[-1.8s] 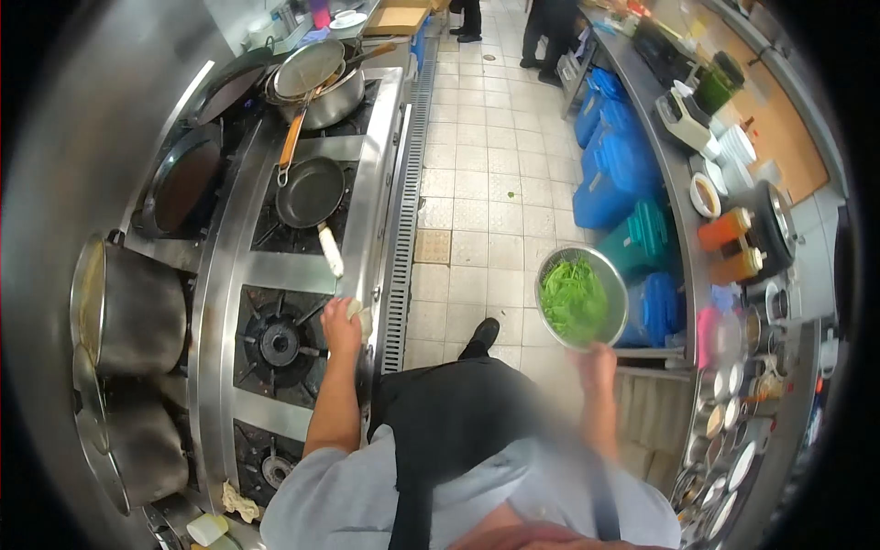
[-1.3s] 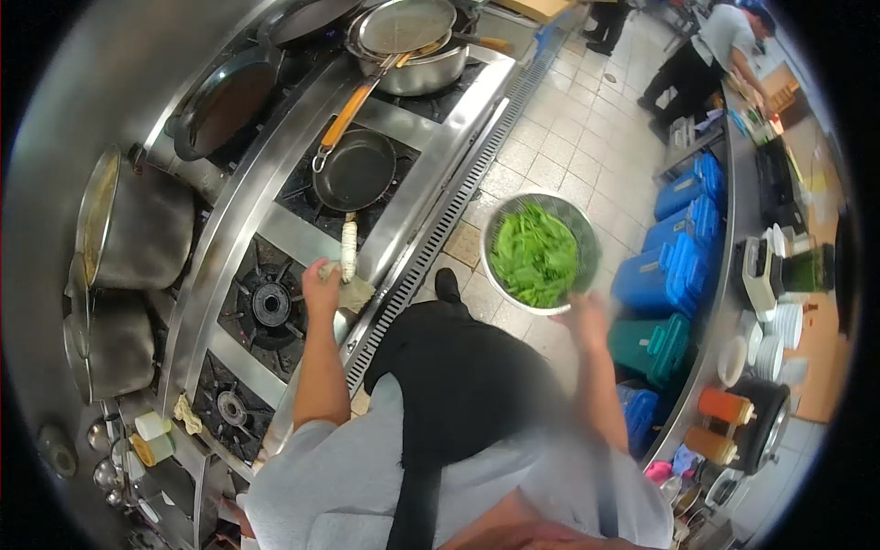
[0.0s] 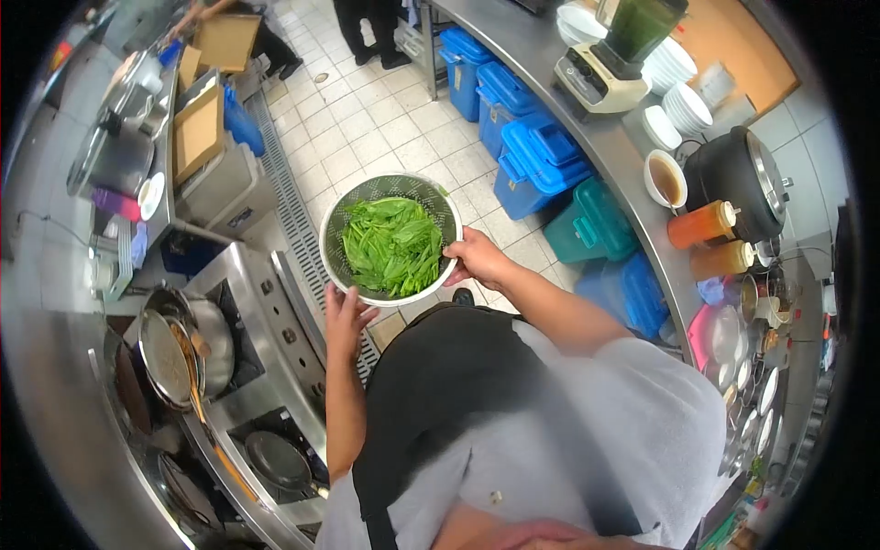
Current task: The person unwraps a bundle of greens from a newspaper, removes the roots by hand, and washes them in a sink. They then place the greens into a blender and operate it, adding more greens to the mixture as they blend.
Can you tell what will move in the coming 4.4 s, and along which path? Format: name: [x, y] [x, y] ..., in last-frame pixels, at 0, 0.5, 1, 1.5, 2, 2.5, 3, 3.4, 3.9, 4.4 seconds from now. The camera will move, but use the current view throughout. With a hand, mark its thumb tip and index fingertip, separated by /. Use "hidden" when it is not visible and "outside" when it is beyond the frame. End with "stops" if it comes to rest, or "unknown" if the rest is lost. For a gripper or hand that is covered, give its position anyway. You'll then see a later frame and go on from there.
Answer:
metal colander: [390, 239] [428, 147] [440, 38] [496, 21] stops
black blender lid: outside outside outside outside outside [546, 25] [535, 57] [530, 41] [535, 49] [535, 49]
bunch of leafy greens: [390, 246] [426, 151] [437, 40] [493, 21] [496, 18] outside [495, 10] [493, 6] [488, 4] outside
left hand: [349, 291]/[342, 281] [397, 168]/[398, 162] [408, 43]/[411, 40] [471, 13]/[472, 15] [473, 2]/[474, 7] [488, 4]/outside [498, 14]/[515, 9] [490, 3]/outside outside outside
right hand: [446, 250]/[440, 242] [475, 154]/[471, 153] [488, 65]/[494, 70] outside outside outside [516, 33]/[542, 29] [508, 4]/[529, 1] [491, 12]/[502, 2] outside

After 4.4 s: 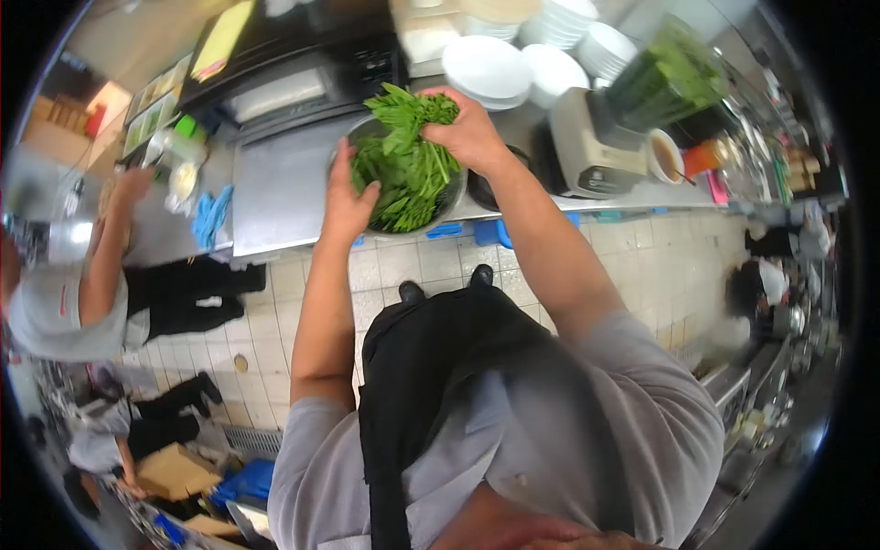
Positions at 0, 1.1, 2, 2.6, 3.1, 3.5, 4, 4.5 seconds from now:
black blender lid: [495, 183] [495, 183] [508, 176] [630, 39] [696, 53] [691, 51] [689, 56] [693, 61]
bunch of leafy greens: [410, 126] [693, 58] [694, 73] [694, 73] hidden hidden hidden hidden
left hand: [372, 185]/[342, 140] [605, 114]/[584, 55] [539, 203]/[538, 147] [696, 98]/[670, 19] [750, 97]/[739, 51] [737, 93]/[735, 52] [742, 99]/[734, 57] [751, 107]/[742, 59]
right hand: [425, 130]/[419, 98] [707, 79]/[702, 67] [620, 255]/[617, 254] [609, 236]/[606, 233] [611, 234]/[607, 231] [619, 191]/[605, 204] [635, 179]/[621, 188] [639, 182]/[628, 183]

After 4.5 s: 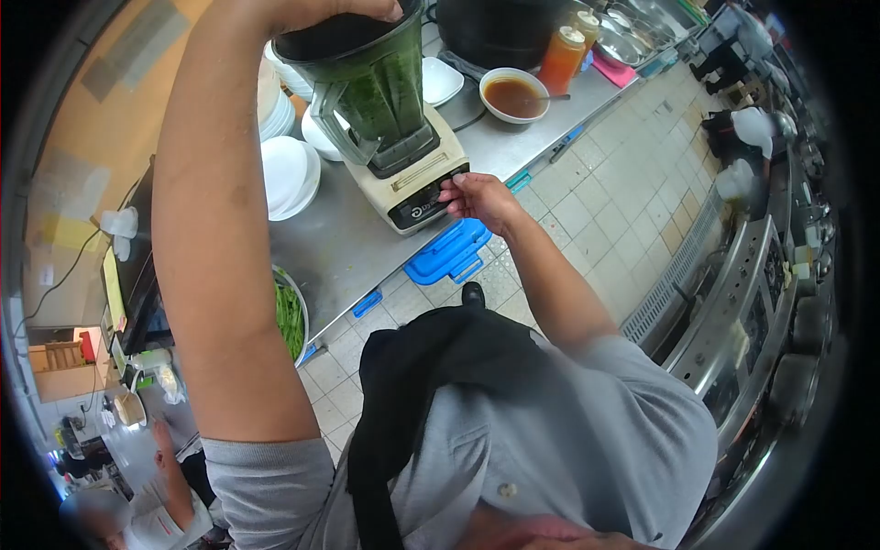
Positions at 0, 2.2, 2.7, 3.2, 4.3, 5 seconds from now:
black blender lid: [344, 27] hidden hidden hidden [208, 404] [211, 398]
bunch of leafy greens: hidden hidden hidden hidden [239, 343] [130, 259]

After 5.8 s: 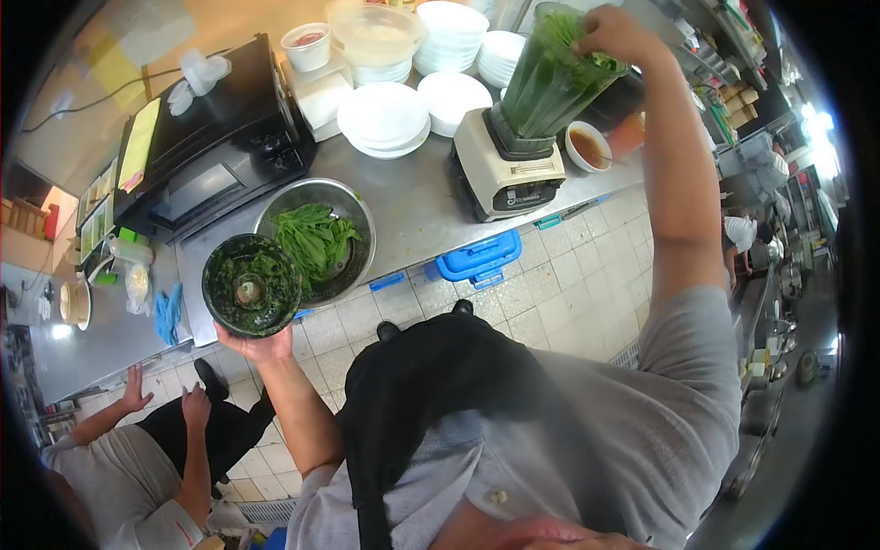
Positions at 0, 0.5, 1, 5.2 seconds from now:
black blender lid: [252, 286] [259, 281] [308, 244] hidden
bunch of leafy greens: [569, 41] [582, 62] stops
left hand: [212, 324]/[226, 272] [217, 317]/[234, 266] [253, 272]/[282, 224] unknown
right hand: [575, 41]/[579, 31] [634, 59]/[633, 53] [623, 112]/[620, 105] unknown

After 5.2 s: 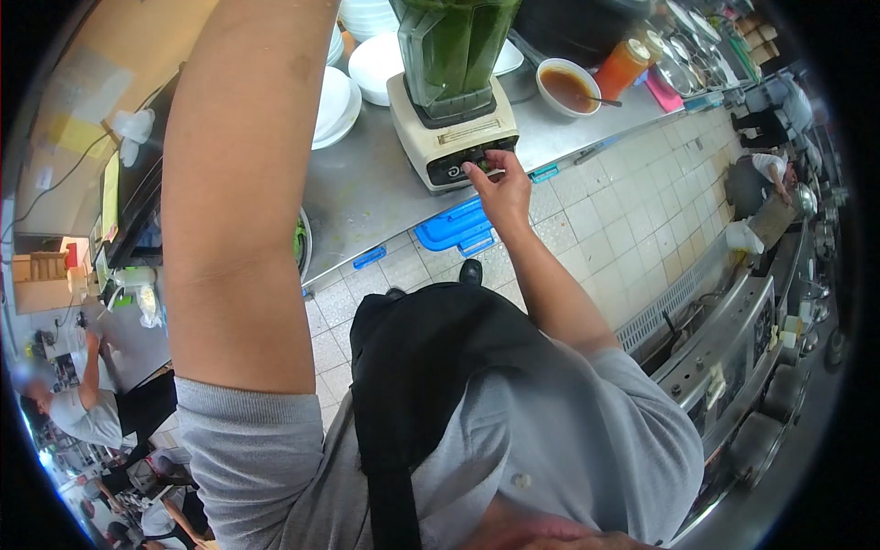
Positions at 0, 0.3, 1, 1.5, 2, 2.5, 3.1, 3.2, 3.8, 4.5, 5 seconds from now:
black blender lid: hidden hidden hidden [132, 166] [159, 335] [169, 337] stops
bunch of leafy greens: hidden hidden hidden [225, 266] [215, 281] [211, 272] [161, 246] [138, 210] outside outside outside

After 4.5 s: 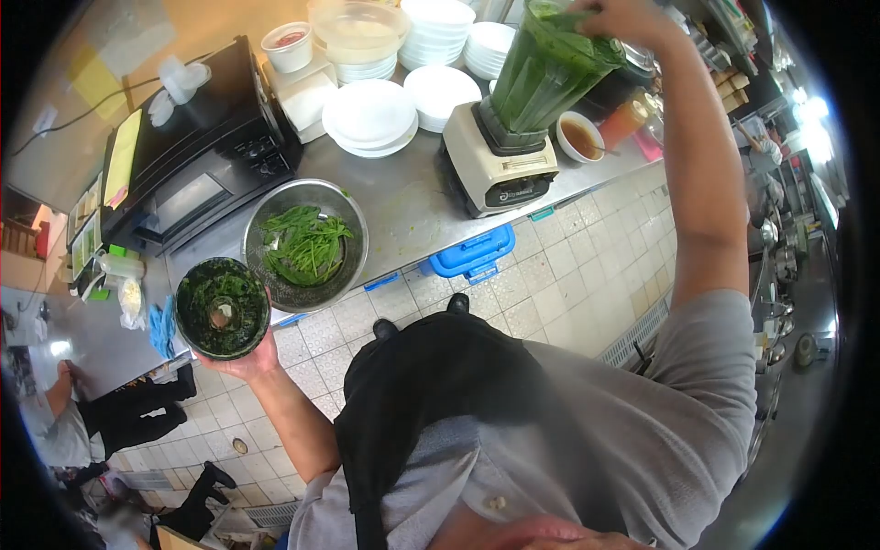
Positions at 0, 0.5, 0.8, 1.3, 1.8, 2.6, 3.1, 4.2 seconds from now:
black blender lid: [221, 308] [223, 308] [223, 310] [222, 314] [227, 339] [223, 327] stops
bunch of leafy greens: [575, 39] [575, 37] [575, 37] [575, 37] [290, 245] [282, 145] [582, 17] [562, 33]
right hand: [586, 28]/[584, 18] [594, 14]/[593, 16] [625, 21]/[625, 20] [535, 2]/outside [311, 260]/[273, 216] [294, 169]/[292, 144] outside outside

